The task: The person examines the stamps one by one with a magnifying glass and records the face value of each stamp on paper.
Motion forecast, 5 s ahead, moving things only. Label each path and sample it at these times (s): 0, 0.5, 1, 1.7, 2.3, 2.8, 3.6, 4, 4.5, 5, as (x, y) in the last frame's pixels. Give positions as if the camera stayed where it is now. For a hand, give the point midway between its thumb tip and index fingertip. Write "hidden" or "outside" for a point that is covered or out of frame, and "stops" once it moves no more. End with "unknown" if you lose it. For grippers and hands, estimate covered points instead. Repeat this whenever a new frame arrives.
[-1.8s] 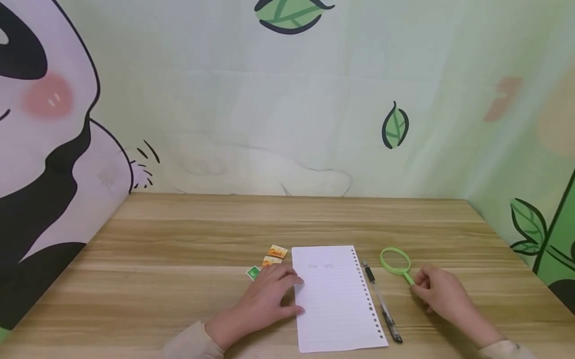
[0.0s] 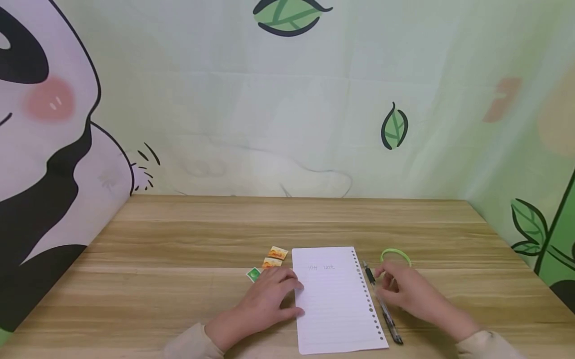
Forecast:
black and clear pen: (383, 304) (380, 303) (383, 287) (362, 254) (369, 236) (366, 248) (372, 262) (374, 261) stops
right hand: (364, 276) (357, 279) (361, 267) (352, 246) (339, 235) (335, 245) (331, 252) (335, 253) (338, 254) (340, 255)

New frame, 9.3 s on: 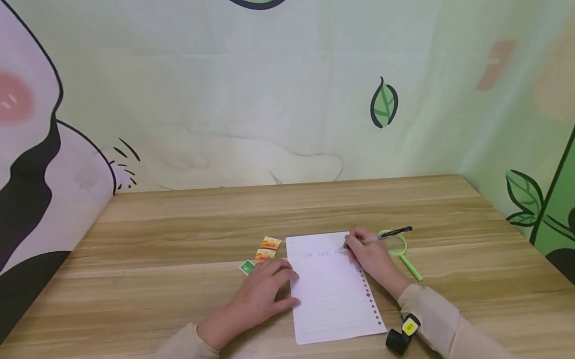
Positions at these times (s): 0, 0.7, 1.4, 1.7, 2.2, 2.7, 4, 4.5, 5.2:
black and clear pen: (377, 238) (377, 235) (389, 238) (398, 239) (395, 255) (379, 263) (388, 270) (385, 283) (386, 289)
right hand: (339, 237) (340, 236) (346, 235) (351, 234) (359, 237) (369, 232) (362, 233) (358, 249) (357, 254)

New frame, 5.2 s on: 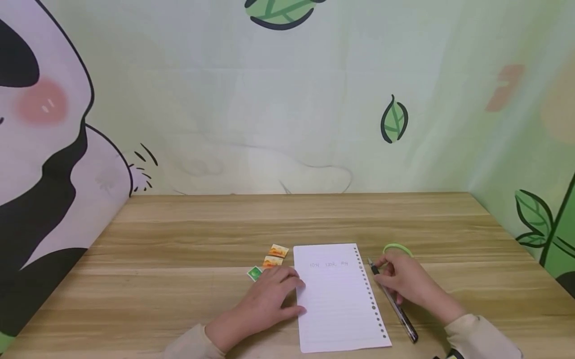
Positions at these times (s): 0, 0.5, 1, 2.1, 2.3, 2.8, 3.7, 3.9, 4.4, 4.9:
green magnifying glass: (398, 251) (398, 251) (398, 251) (401, 261) (400, 261) (397, 259) (350, 229) (336, 229) (298, 246) (282, 261)
left hand: (300, 290) (300, 286) (282, 261) (269, 258) stops
right hand: (364, 265) (379, 258) (397, 262) (402, 277) (403, 277) (404, 270) (364, 240) (351, 239) (320, 250) (307, 260)

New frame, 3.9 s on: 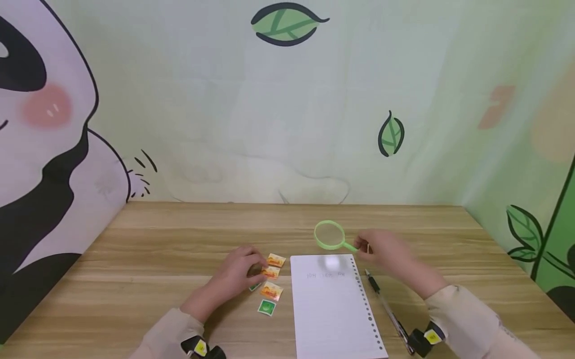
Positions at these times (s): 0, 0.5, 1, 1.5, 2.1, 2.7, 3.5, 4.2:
green magnifying glass: (334, 237) (297, 254) (282, 268) (280, 273) (281, 271) (304, 248) (344, 235) (379, 255)
left hand: (265, 266) (266, 266) (262, 266) (263, 264) (263, 265) (269, 262) (288, 278) (292, 291)
right hand: (348, 248) (317, 259) (304, 269) (303, 271) (304, 270) (323, 256) (356, 251) (385, 271)

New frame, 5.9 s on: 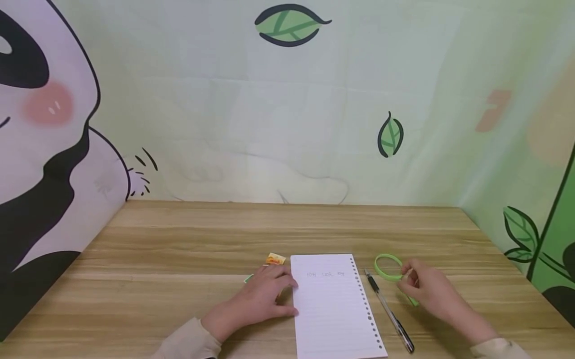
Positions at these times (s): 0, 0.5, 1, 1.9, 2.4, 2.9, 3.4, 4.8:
black and clear pen: (389, 311) (389, 311) (387, 311) (393, 304) (380, 292) (365, 277) (372, 265) (341, 273)
right hand: (385, 272) (369, 284) (364, 286) (367, 277) (363, 271) (354, 265) (338, 250) (304, 265)

